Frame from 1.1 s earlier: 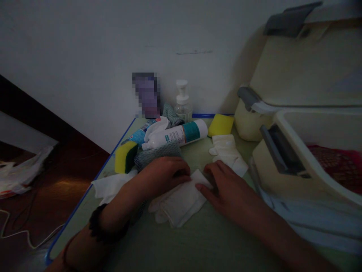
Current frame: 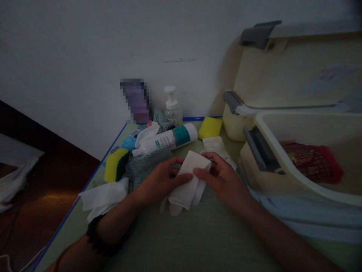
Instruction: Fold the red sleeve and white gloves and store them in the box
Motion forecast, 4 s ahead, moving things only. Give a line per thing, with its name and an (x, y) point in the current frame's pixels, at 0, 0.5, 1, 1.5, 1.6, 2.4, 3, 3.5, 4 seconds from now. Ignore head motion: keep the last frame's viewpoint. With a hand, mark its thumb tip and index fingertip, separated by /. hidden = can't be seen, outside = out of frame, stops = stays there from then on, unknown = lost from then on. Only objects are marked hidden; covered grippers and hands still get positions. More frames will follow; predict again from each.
left hand: (193, 175)/(190, 169) (192, 183)/(190, 162) (185, 203)/(190, 191) (186, 200)/(188, 196) (184, 195)/(185, 191) (178, 195)/(174, 198) (182, 194)/(177, 185) (184, 196)/(179, 191) (186, 198)/(175, 198)
right hand: (194, 169)/(198, 161) (202, 166)/(203, 155) (205, 167)/(199, 157) (204, 171)/(197, 162) (202, 172)/(197, 165) (194, 182)/(194, 183) (201, 168)/(201, 168) (201, 170)/(200, 170) (199, 172)/(199, 173)

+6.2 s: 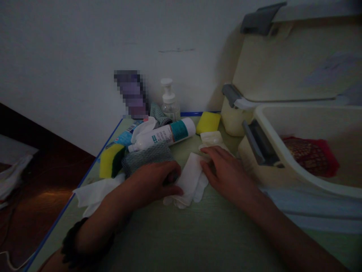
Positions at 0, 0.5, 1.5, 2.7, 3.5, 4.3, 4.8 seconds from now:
white glove: (190, 180) (191, 181) (193, 173) (188, 174) (188, 177) (188, 176) (194, 174)
left hand: (181, 191)/(177, 180) (183, 195)/(178, 180) (201, 185)/(194, 189) (198, 172)/(199, 170) (199, 173)/(197, 171) (200, 177)/(196, 175) (200, 190)/(200, 189)
right hand: (204, 162)/(200, 151) (202, 163)/(195, 153) (204, 156)/(207, 146) (199, 163)/(203, 153) (193, 165)/(197, 157) (195, 162)/(196, 157) (200, 154)/(201, 151)

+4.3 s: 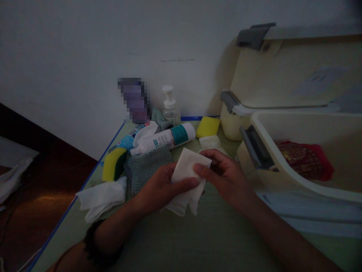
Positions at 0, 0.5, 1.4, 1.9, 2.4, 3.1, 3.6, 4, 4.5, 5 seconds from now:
white glove: (188, 180) (194, 177) (194, 184) (193, 187) (195, 191) (193, 194) (191, 185) (194, 178) (194, 169) (196, 170)
left hand: (199, 181)/(196, 178) (200, 194)/(200, 193) (186, 198)/(168, 227) (192, 197)/(194, 187) (195, 207)/(199, 174) (192, 197)/(195, 176) (191, 174)/(183, 150) (197, 178)/(194, 164) (197, 178)/(182, 163) (198, 186)/(192, 162)
right hand: (195, 166)/(196, 161) (200, 158)/(201, 155) (201, 166)/(199, 155) (199, 168)/(196, 156) (212, 160)/(206, 146) (201, 168)/(198, 164) (197, 164)/(196, 161) (201, 158)/(205, 154) (208, 154)/(214, 148) (205, 156)/(204, 148)

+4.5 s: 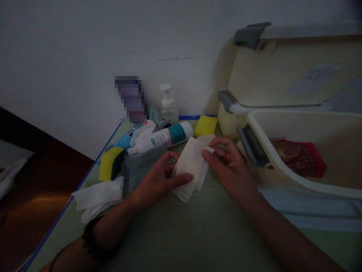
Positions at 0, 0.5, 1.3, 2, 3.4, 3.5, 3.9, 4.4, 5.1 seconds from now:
white glove: (191, 168) (193, 169) (190, 167) (189, 168) (186, 174) (186, 173) (186, 173) stops
left hand: (194, 176)/(179, 162) (195, 184)/(189, 160) (196, 183)/(199, 183) (195, 190)/(200, 179) (185, 184)/(193, 177) (188, 182)/(194, 179) (193, 180)/(196, 181) (193, 177)/(198, 177) (191, 175)/(195, 174)
right hand: (205, 152)/(211, 146) (202, 155)/(201, 147) (196, 163)/(193, 149) (201, 164)/(192, 152) (190, 168)/(183, 158) (190, 166)/(184, 160) (189, 166)/(183, 159) (196, 158)/(189, 155) (193, 163)/(186, 161)

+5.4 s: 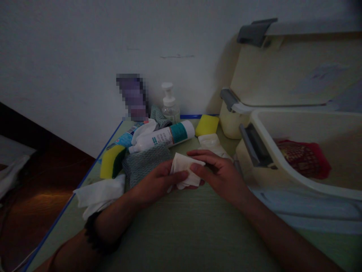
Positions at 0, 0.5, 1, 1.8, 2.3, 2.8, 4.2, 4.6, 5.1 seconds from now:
white glove: (187, 170) (199, 153) (198, 157) (196, 163) (197, 163) (194, 162) (191, 162) (189, 162) outside
left hand: (192, 175)/(194, 177) (179, 155)/(195, 164) (188, 169)/(188, 163) (189, 165)/(189, 164) (191, 171)/(179, 150) (189, 172)/(185, 156) (189, 169)/(185, 159) (188, 168)/(183, 160) (328, 168)/(306, 143)
right hand: (191, 166)/(186, 162) (210, 146)/(203, 141) (205, 149)/(199, 146) (199, 155)/(196, 150) (199, 154)/(197, 150) (202, 154)/(200, 149) (196, 159)/(195, 152) (192, 165)/(191, 154) outside

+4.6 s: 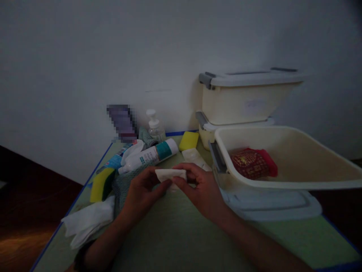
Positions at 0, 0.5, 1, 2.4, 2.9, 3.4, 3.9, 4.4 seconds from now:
white glove: (171, 177) (254, 151) (297, 139) (276, 152) (264, 158) hidden hidden hidden
red patterned sleeve: (253, 162) (253, 162) (253, 162) hidden (249, 162) (250, 161) (245, 161) (250, 163)
left hand: (171, 182)/(166, 176) (238, 172)/(232, 157) (259, 173)/(257, 151) unknown
right hand: (172, 180)/(171, 170) (261, 148)/(256, 137) (305, 132)/(297, 129) (284, 147)/(272, 146) (258, 152)/(254, 148) unknown

